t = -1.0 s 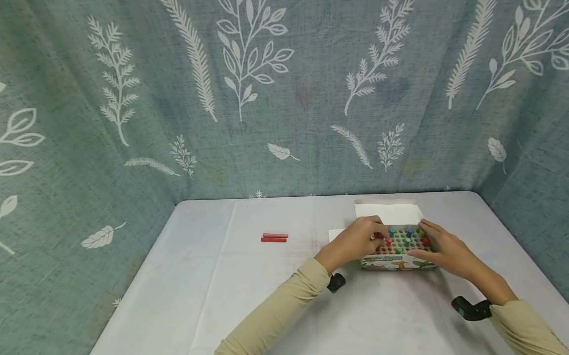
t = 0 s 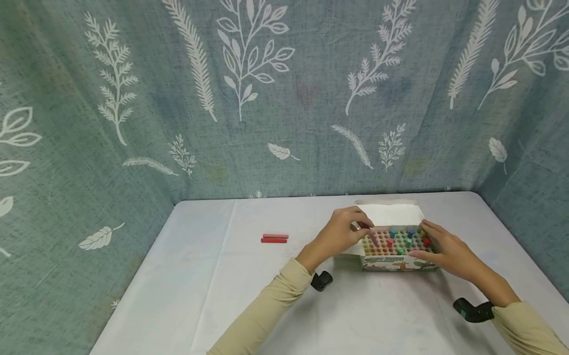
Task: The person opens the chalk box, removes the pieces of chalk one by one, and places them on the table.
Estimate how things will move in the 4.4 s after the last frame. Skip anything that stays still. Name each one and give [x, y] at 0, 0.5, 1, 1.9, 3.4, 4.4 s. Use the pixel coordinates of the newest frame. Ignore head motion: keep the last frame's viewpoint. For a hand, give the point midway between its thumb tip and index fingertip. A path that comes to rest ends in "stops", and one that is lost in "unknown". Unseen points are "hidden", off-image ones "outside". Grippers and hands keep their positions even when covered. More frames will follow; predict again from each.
purple chalk stick: [373, 238] [357, 233] [346, 231] [323, 234] [284, 241] [274, 243]
left hand: [361, 230] [344, 226] [330, 225] [304, 229] [264, 238] [255, 239]

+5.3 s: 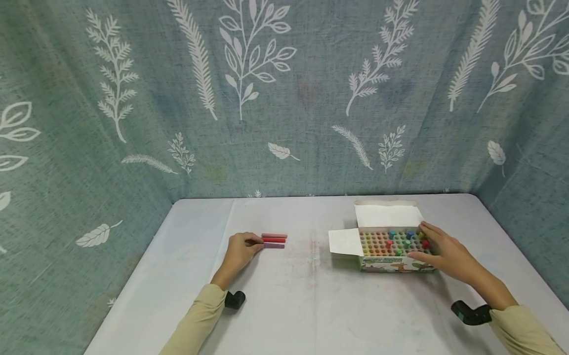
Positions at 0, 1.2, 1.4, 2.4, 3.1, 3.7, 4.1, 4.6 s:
left hand: [253, 243] [281, 230] [294, 227] [340, 222] [361, 230] [383, 240] stops

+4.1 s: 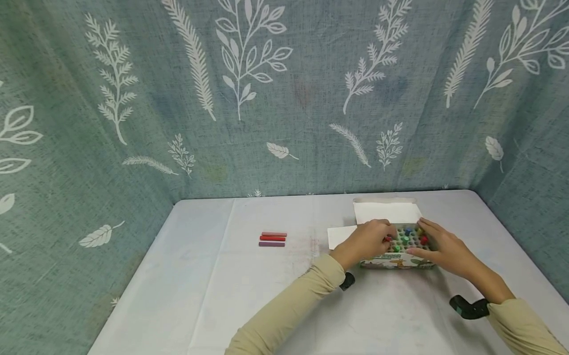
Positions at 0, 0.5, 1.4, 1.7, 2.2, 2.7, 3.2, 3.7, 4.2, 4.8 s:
pinkish-red chalk stick: [389, 239] [387, 239] [387, 237] [386, 236] [384, 236] [380, 232] [369, 231] [359, 228] [346, 230] [327, 233]
left hand: [381, 240] [379, 240] [383, 236] [382, 232] [375, 226] [366, 224] [355, 225] [341, 225] [325, 227] [306, 233]

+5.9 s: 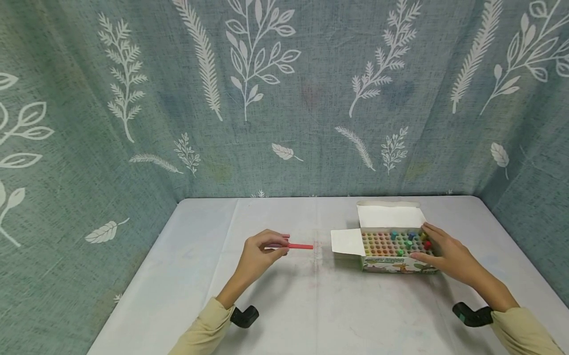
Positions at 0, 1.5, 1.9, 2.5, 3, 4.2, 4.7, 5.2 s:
pinkish-red chalk stick: [300, 247] [277, 247] stops
left hand: [279, 246] [258, 245] [256, 245] [255, 248] [257, 246] [312, 231] [350, 234] [386, 243]

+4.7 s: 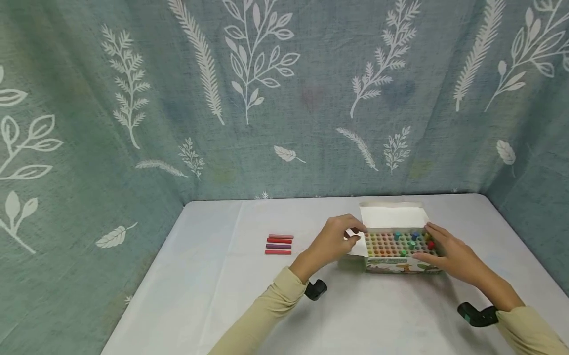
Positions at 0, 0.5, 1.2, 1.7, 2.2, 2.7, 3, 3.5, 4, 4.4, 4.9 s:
light green chalk stick: [404, 253] [404, 252] [405, 251] [404, 251] [404, 250] [404, 250] [403, 248] [398, 244] [391, 243] [378, 239] [364, 236]
left hand: [351, 235] [388, 244] [395, 252] [394, 252] [397, 250] [400, 243] [396, 240] [385, 233] [372, 234] [356, 231] [341, 230]

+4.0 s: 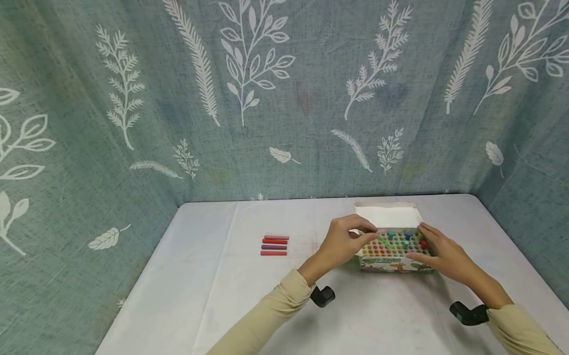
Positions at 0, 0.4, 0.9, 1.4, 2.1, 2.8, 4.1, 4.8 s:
light green chalk stick: [385, 242] [372, 238] [359, 236] [347, 234] [325, 234] [306, 240] [279, 246] [273, 249]
left hand: [366, 234] [351, 231] [337, 230] [324, 232] [300, 231] [281, 235] [257, 242] [249, 245]

